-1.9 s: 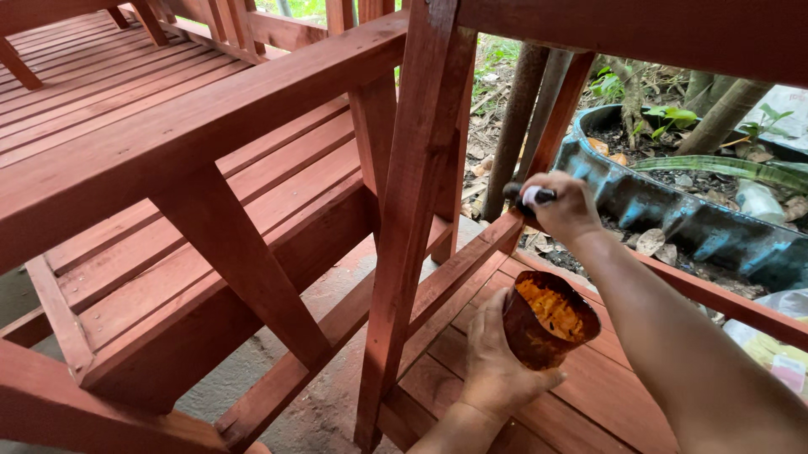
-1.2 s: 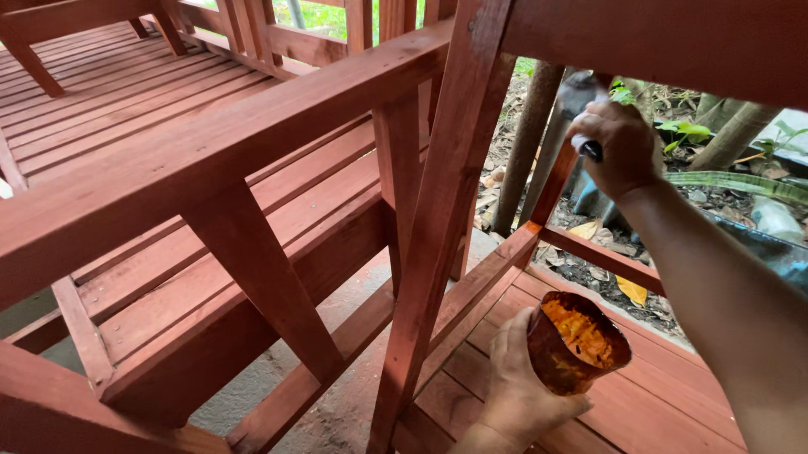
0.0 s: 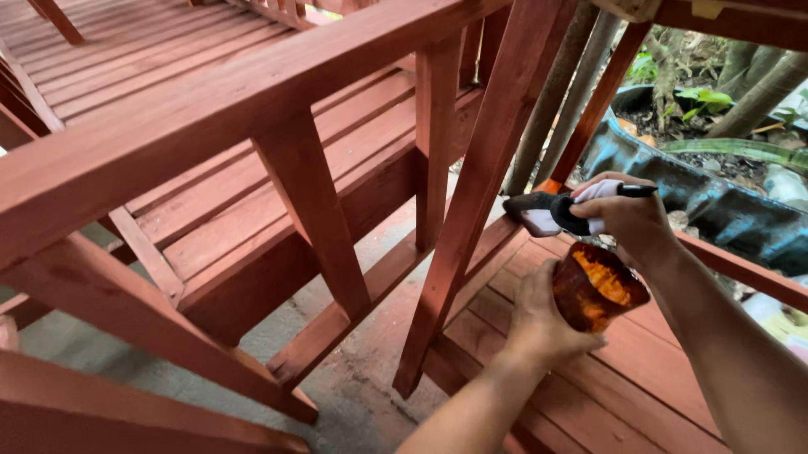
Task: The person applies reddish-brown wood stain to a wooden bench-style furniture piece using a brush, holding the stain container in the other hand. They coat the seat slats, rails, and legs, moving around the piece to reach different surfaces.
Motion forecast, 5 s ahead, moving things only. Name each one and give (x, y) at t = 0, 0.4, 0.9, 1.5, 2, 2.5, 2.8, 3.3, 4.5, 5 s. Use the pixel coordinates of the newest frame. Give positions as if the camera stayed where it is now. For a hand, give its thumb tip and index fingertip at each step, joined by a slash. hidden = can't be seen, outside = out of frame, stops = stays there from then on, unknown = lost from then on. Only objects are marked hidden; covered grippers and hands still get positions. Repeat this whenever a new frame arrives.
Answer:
cut plastic stain container: (596, 289) (599, 303) (603, 305) (603, 301) (600, 294) (599, 297) (599, 294) (585, 291) (579, 278) (575, 305)
cloth-wrapped paint brush: (574, 208) (554, 231) (546, 225) (558, 207) (579, 183) (552, 229) (576, 209) (581, 223) (608, 216) (587, 241)
left hand: (605, 337)/(555, 256) (612, 357)/(559, 266) (610, 359)/(562, 268) (608, 355)/(562, 269) (604, 344)/(558, 263) (609, 347)/(562, 263) (598, 345)/(559, 271) (589, 332)/(541, 264) (592, 316)/(534, 254) (588, 337)/(531, 277)
right hand: (576, 207)/(577, 196) (557, 228)/(560, 213) (559, 210)/(547, 206) (569, 198)/(563, 192) (582, 181)/(587, 169) (576, 223)/(572, 210) (580, 215)/(579, 208) (593, 234)/(589, 230) (605, 212)/(611, 208) (596, 245)/(604, 237)

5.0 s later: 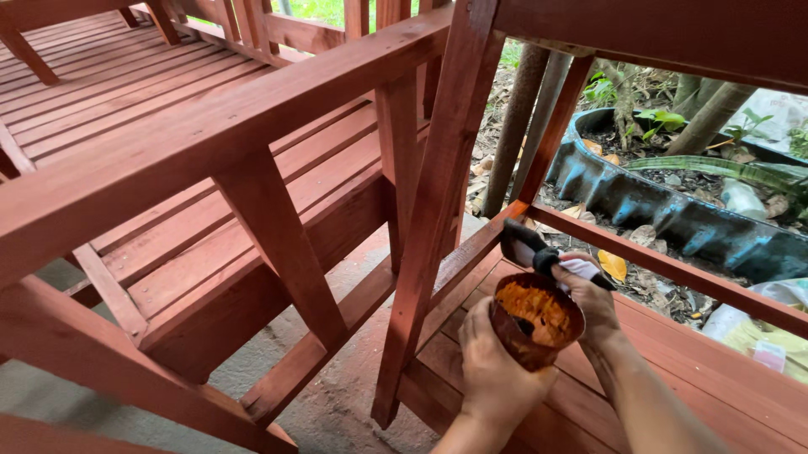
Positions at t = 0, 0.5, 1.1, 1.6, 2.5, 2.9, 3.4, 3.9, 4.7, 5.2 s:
cut plastic stain container: (535, 320) (543, 344) (560, 355) (562, 371) (559, 347) (543, 303) (547, 301) (532, 291) (519, 289) (521, 291)
cloth-wrapped paint brush: (549, 259) (538, 281) (538, 289) (504, 305) (557, 265) (565, 246) (570, 255) (523, 240) (529, 250) (531, 241)
left hand: (549, 351)/(493, 296) (560, 384)/(498, 317) (579, 407)/(512, 326) (595, 436)/(551, 352) (586, 410)/(522, 321) (559, 354)/(503, 278) (557, 349)/(507, 275) (549, 335)/(495, 273) (536, 329)/(478, 272) (539, 332)/(480, 275)
right hand: (557, 262)/(564, 254) (553, 294)/(555, 283) (568, 296)/(570, 285) (551, 305)/(536, 298) (570, 268)/(577, 258) (572, 243)/(585, 238) (579, 257)/(586, 249) (524, 257)/(518, 240) (529, 247)/(526, 244) (533, 261)/(531, 252)

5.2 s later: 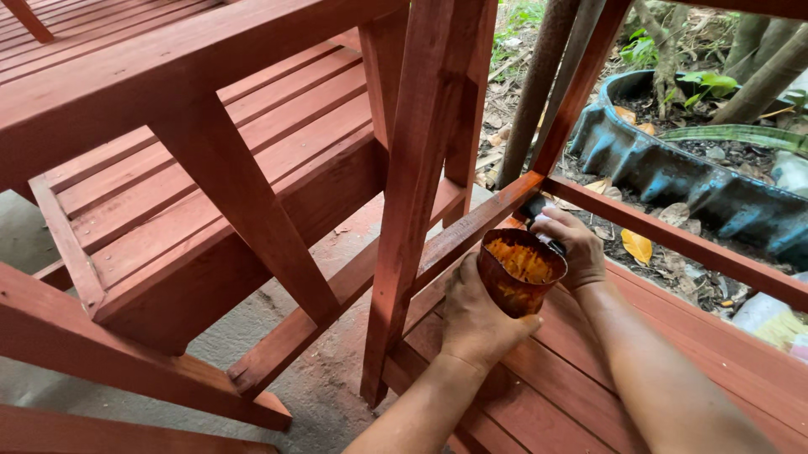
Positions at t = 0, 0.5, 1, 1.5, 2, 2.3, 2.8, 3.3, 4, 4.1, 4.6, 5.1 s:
cut plastic stain container: (520, 271) (523, 273) (531, 274) (529, 273) (529, 274) (529, 275) (529, 274) (528, 274) (529, 275) (529, 275) (527, 276) (542, 286)
cloth-wrapped paint brush: (539, 217) (583, 228) (564, 230) (562, 232) (566, 226) (567, 228) (519, 222) (550, 233) (570, 234) (575, 239) (573, 200) (677, 253)
left hand: (537, 317)/(476, 252) (538, 320)/(478, 255) (544, 320)/(485, 251) (542, 317)/(483, 246) (542, 319)/(485, 246) (542, 321)/(485, 247) (541, 324)/(483, 247) (543, 321)/(484, 247) (543, 320)/(483, 247) (542, 326)/(482, 252) (543, 325)/(484, 252) (551, 331)/(502, 253)
right hand: (540, 238)/(538, 229) (601, 227)/(579, 221) (579, 221)/(560, 220) (588, 223)/(564, 218) (590, 223)/(573, 221) (586, 228)/(570, 225) (532, 258)/(533, 238) (540, 238)/(543, 227) (580, 243)/(579, 242) (590, 246)/(592, 240) (568, 198)/(576, 195) (676, 258)/(687, 260)

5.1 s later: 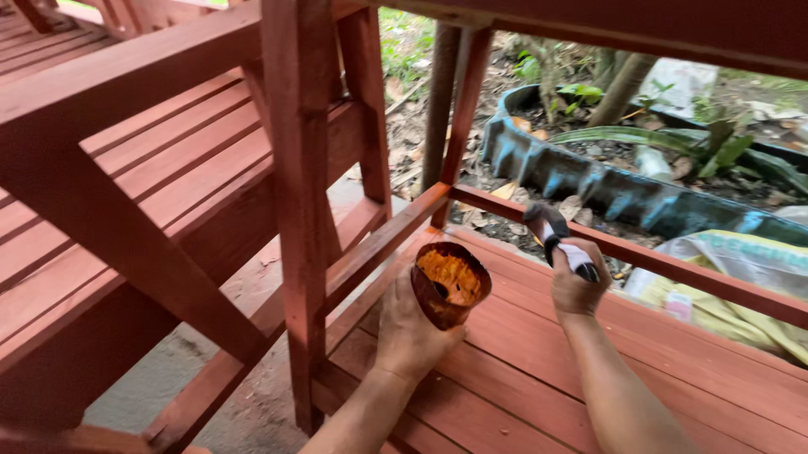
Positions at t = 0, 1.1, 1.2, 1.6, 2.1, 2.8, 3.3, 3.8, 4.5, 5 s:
cut plastic stain container: (449, 285) (507, 294) (507, 293) (494, 287) (477, 277) (447, 263) (454, 265) (466, 269) (473, 272) (467, 267)
cloth-wrapped paint brush: (559, 241) outside outside outside (606, 271) (473, 224) (520, 248) (661, 293) outside (581, 265)
left hand: (462, 324)/(412, 261) (524, 339)/(481, 274) (526, 338)/(477, 270) (518, 331)/(466, 269) (504, 318)/(444, 262) (482, 292)/(411, 253) (483, 302)/(425, 260) (486, 303)/(432, 255) (493, 308)/(446, 252) (489, 307)/(436, 261)
right hand: (559, 245)/(567, 245) outside outside outside (589, 272)/(597, 265) (462, 240)/(467, 226) (516, 257)/(520, 245) (657, 299)/(667, 292) outside (563, 266)/(575, 263)

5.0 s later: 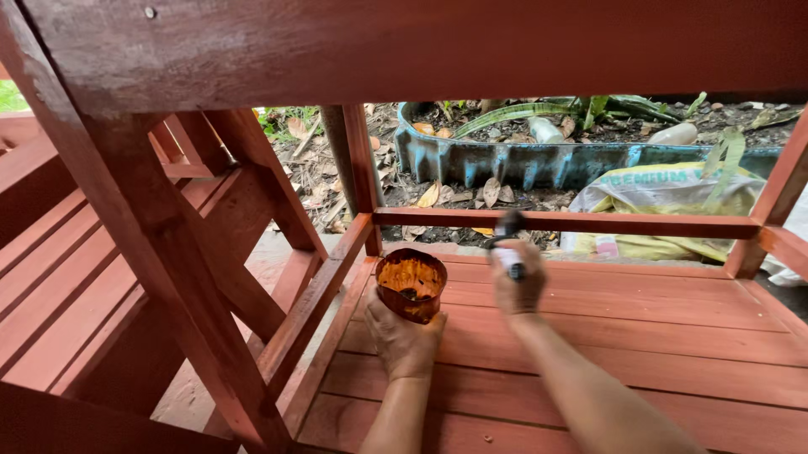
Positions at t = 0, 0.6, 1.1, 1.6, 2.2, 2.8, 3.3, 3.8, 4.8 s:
cut plastic stain container: (410, 285) (391, 284) (451, 281) (512, 282) (523, 292) (500, 286) (456, 279) (439, 275) (393, 261)
cloth-wrapped paint brush: (509, 246) (426, 237) (635, 245) (768, 259) (626, 254) (540, 283) (571, 221) (617, 212) (412, 198)
left hand: (443, 315)/(379, 289) (428, 305)/(357, 289) (482, 313)/(418, 276) (537, 318)/(476, 272) (529, 331)/(487, 269) (527, 318)/(475, 271) (475, 316)/(425, 265) (458, 308)/(410, 263) (418, 284)/(357, 263)
right hand: (495, 252)/(503, 246) (422, 246)/(425, 238) (634, 253)/(644, 244) (756, 256)/(769, 254) (633, 271)/(634, 245) (551, 297)/(540, 290) (594, 222)/(590, 216) (625, 202)/(642, 207) (414, 189)/(419, 189)

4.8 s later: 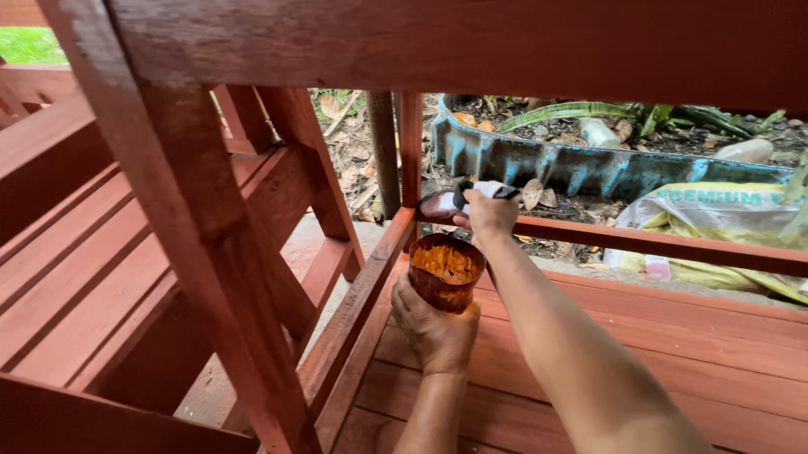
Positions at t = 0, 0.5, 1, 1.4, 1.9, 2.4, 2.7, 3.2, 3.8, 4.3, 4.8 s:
cut plastic stain container: (444, 271) (457, 274) (466, 277) (511, 287) (589, 305) (662, 323) (674, 326) (652, 320) (627, 313) (643, 317) (727, 340)
cloth-wrapped paint brush: (465, 198) (471, 196) (506, 201) (616, 215) (748, 233) outside outside outside (682, 248) outside outside
left hand: (470, 299)/(404, 269) (475, 302)/(416, 266) (478, 304)/(424, 268) (518, 319)/(472, 275) (587, 334)/(547, 284) (666, 356)/(619, 298) (674, 356)/(629, 298) (655, 353)/(608, 295) (634, 345)/(582, 292) (651, 351)/(599, 295) (727, 377)/(674, 310)
right hand: (468, 189)/(473, 189) (467, 187)/(475, 185) (509, 192)/(517, 192) (620, 203)/(629, 208) (759, 221)/(768, 230) outside outside outside (686, 240)/(680, 244) outside outside

